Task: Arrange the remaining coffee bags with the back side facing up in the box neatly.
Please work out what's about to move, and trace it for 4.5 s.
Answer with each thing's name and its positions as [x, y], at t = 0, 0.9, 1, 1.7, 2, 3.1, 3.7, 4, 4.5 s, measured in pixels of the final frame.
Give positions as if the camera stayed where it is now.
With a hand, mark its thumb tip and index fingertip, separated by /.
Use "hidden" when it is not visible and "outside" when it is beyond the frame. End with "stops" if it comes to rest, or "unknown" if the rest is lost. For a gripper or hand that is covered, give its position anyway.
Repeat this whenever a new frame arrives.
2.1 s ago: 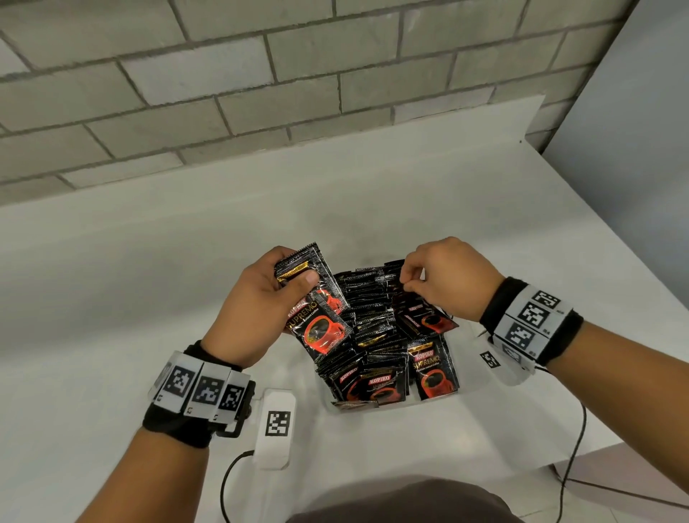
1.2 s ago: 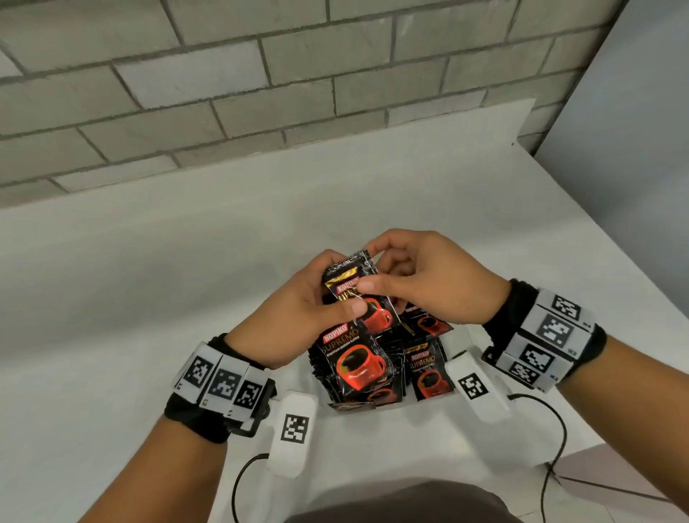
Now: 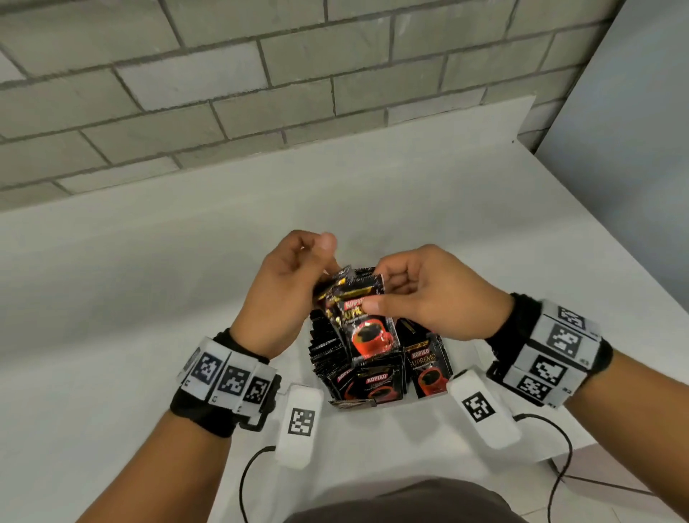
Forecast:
small stack of black coffee bags: [361, 315] [375, 289] [380, 282] [426, 276] [397, 264] [357, 266] [389, 283] [374, 273] [375, 300]
black coffee bag with red cup: hidden hidden hidden hidden hidden [424, 261] [396, 280] [374, 275] hidden
left hand: [336, 234]/[332, 252] [368, 296]/[380, 290] [368, 293]/[382, 288] [417, 364]/[413, 332] [400, 283]/[388, 275] [359, 290]/[360, 277] [395, 320]/[401, 293] [382, 289]/[392, 267] [371, 312]/[381, 294]
right hand: [364, 303]/[371, 302] [381, 277]/[366, 262] [384, 270]/[375, 256] [422, 271]/[420, 271] [398, 263]/[389, 254] [438, 264]/[425, 234] [419, 272]/[403, 280] [423, 263]/[391, 270] [428, 342]/[398, 309]

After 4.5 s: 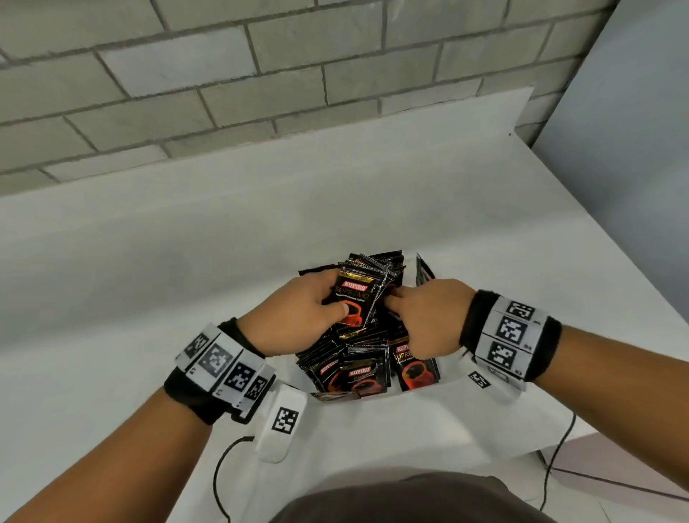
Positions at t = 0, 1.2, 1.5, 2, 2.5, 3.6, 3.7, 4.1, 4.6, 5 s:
small stack of black coffee bags: [358, 293] [407, 259] [396, 274] [395, 272] [392, 275] hidden hidden hidden hidden hidden
left hand: [353, 305]/[366, 287] [376, 275]/[379, 247] [425, 374]/[422, 334] [422, 343]/[409, 306] [432, 357]/[408, 324] [382, 330]/[399, 282] [379, 382]/[400, 317] [376, 392]/[397, 355] [362, 400]/[382, 350] [369, 402]/[382, 362]
right hand: [413, 336]/[385, 303] [407, 245]/[410, 243] [390, 267]/[387, 259] [391, 272]/[387, 263] [399, 274]/[391, 271] [409, 367]/[408, 326] [409, 376]/[403, 327] [421, 335]/[400, 315] [409, 316]/[401, 317] [412, 314]/[402, 303]

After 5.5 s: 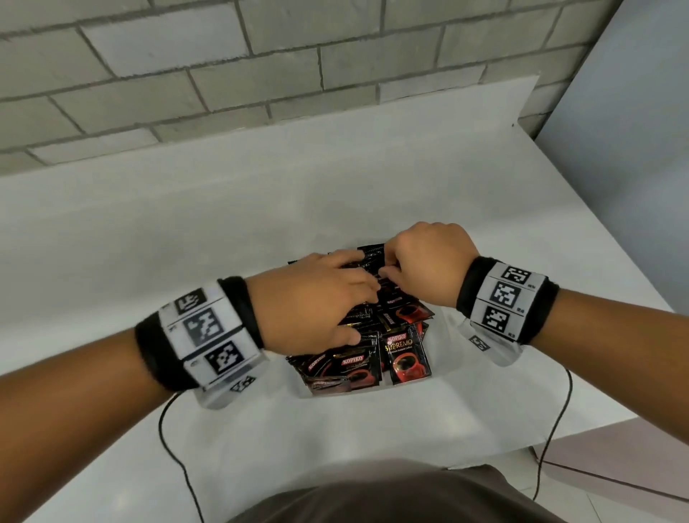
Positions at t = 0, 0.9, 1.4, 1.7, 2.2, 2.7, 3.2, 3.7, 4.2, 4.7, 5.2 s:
large bunch of black coffee bags: [406, 340] [399, 347] [406, 353] [405, 350] [421, 305] [424, 236] [336, 231] [305, 243] [264, 270] [251, 278] [268, 286]
black coffee bag with red cup: hidden hidden hidden hidden hidden hidden [407, 287] [407, 287] [417, 293] [380, 295] [373, 300]
black coffee bag with red cup: hidden hidden hidden hidden hidden hidden hidden [309, 234] [268, 263] [253, 271] [273, 277]
left hand: [364, 335]/[383, 296] [361, 331]/[374, 281] [359, 333]/[375, 280] [364, 351]/[376, 283] [369, 344]/[380, 287] [361, 302]/[374, 242] [352, 256]/[349, 204] [304, 249]/[315, 227] [264, 276]/[273, 255] [250, 284]/[258, 264] [272, 291]/[279, 267]
right hand: [381, 267]/[394, 266] [401, 379]/[379, 311] [399, 374]/[394, 329] [397, 375]/[394, 334] [419, 337]/[414, 304] [412, 277]/[410, 240] [314, 221]/[337, 203] [385, 201]/[395, 206] [440, 284]/[425, 291] [389, 280]/[389, 273] [397, 284]/[394, 271]

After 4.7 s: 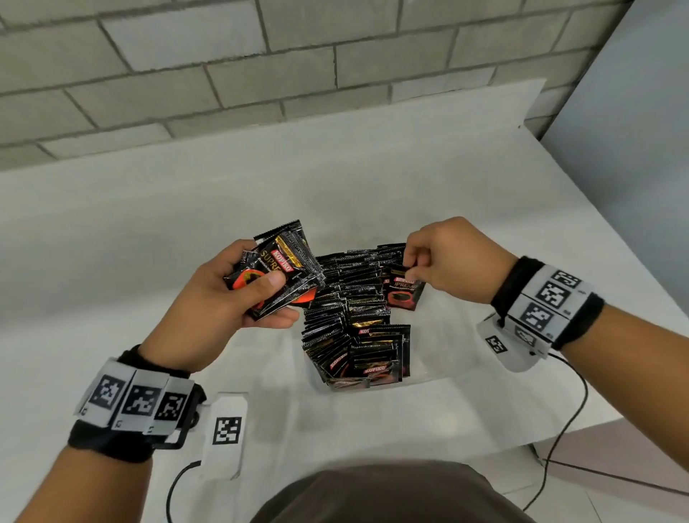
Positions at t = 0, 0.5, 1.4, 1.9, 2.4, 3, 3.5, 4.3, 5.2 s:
large bunch of black coffee bags: [280, 270] [298, 278] [330, 273] [310, 286] [310, 280] [308, 281] [307, 282] [317, 282] [343, 272]
black coffee bag with red cup: [278, 264] [298, 270] [377, 244] [408, 292] [402, 304] [401, 296] [400, 306] [399, 295] hidden
black coffee bag with red cup: hidden hidden hidden [315, 279] [315, 273] [313, 275] [310, 276] [322, 277] [415, 251]
left hand: [277, 277]/[281, 257] [298, 284]/[303, 261] [327, 274]/[335, 259] [304, 291]/[308, 274] [302, 287]/[306, 270] [299, 288]/[303, 270] [295, 288]/[300, 271] [307, 289]/[312, 268] [340, 276]/[342, 251]
right hand: [407, 275]/[407, 269] [415, 280]/[412, 267] [400, 233]/[396, 228] [417, 283]/[417, 270] [407, 283]/[403, 281] [421, 278]/[410, 279] [412, 301]/[409, 317] [425, 304]/[404, 311] [438, 243]/[432, 241]

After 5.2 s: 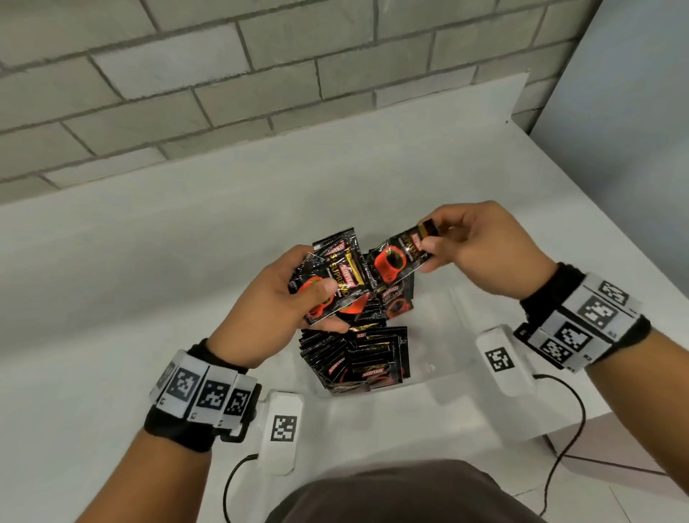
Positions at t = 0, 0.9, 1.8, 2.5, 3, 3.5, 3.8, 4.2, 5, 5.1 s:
large bunch of black coffee bags: [334, 278] [311, 283] [330, 277] [302, 275] [312, 282] [335, 284] [330, 285] [309, 274] [315, 280] [315, 279]
black coffee bag with red cup: [404, 252] [394, 301] hidden hidden hidden hidden hidden hidden hidden hidden
black coffee bag with red cup: [336, 283] [312, 286] [348, 269] [410, 312] [395, 317] [393, 327] [393, 327] [393, 327] hidden hidden
black coffee bag with red cup: hidden hidden hidden [300, 277] [312, 286] [352, 275] [368, 263] [419, 294] [403, 322] [404, 321]
left hand: [330, 283]/[331, 258] [307, 288]/[309, 267] [321, 282]/[331, 262] [293, 277]/[299, 259] [307, 284]/[310, 265] [326, 279]/[341, 271] [320, 287]/[330, 268] [298, 276]/[303, 259] [306, 283]/[313, 265] [307, 283]/[313, 265]
right hand: [425, 243]/[419, 242] [401, 291]/[406, 283] [368, 268]/[357, 242] [418, 297]/[410, 291] [397, 293]/[405, 279] [362, 278]/[374, 263] [381, 269]/[394, 234] [423, 278]/[409, 273] [413, 327]/[392, 297] [412, 323]/[394, 301]

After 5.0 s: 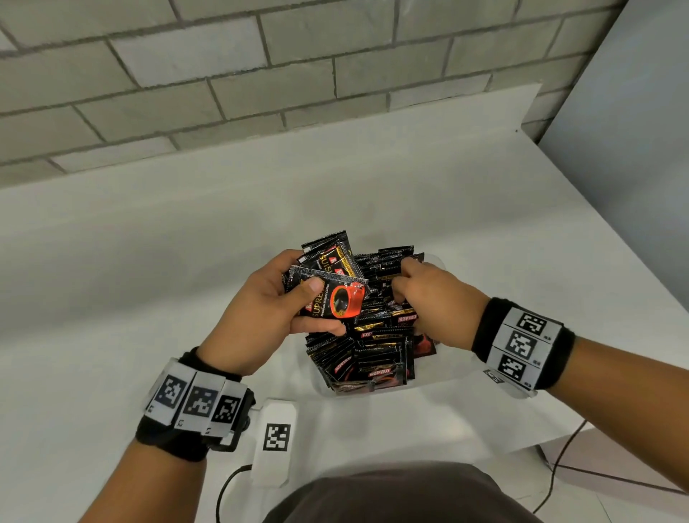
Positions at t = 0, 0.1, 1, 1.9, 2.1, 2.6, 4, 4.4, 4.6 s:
large bunch of black coffee bags: [327, 277] [327, 277] [326, 277] [346, 271] [344, 275] [349, 274] [347, 256] [330, 258] [332, 262]
black coffee bag with red cup: [409, 324] [410, 323] [405, 302] hidden hidden hidden hidden hidden hidden
black coffee bag with red cup: [328, 297] [328, 297] [326, 296] [350, 293] [366, 291] [404, 238] [390, 278] [438, 275] [432, 304]
left hand: [318, 280]/[325, 262] [319, 280]/[326, 262] [318, 280]/[324, 261] [341, 276]/[343, 254] [348, 278]/[350, 261] [343, 278]/[336, 251] [348, 271]/[346, 252] [320, 268]/[322, 253] [322, 274]/[324, 258]
right hand: [420, 329]/[400, 299] [419, 325]/[401, 303] [402, 318]/[400, 279] [379, 285]/[388, 254] [386, 294]/[386, 264] [420, 254]/[404, 217] [394, 257]/[387, 242] [435, 260]/[438, 263] [423, 290]/[431, 291]

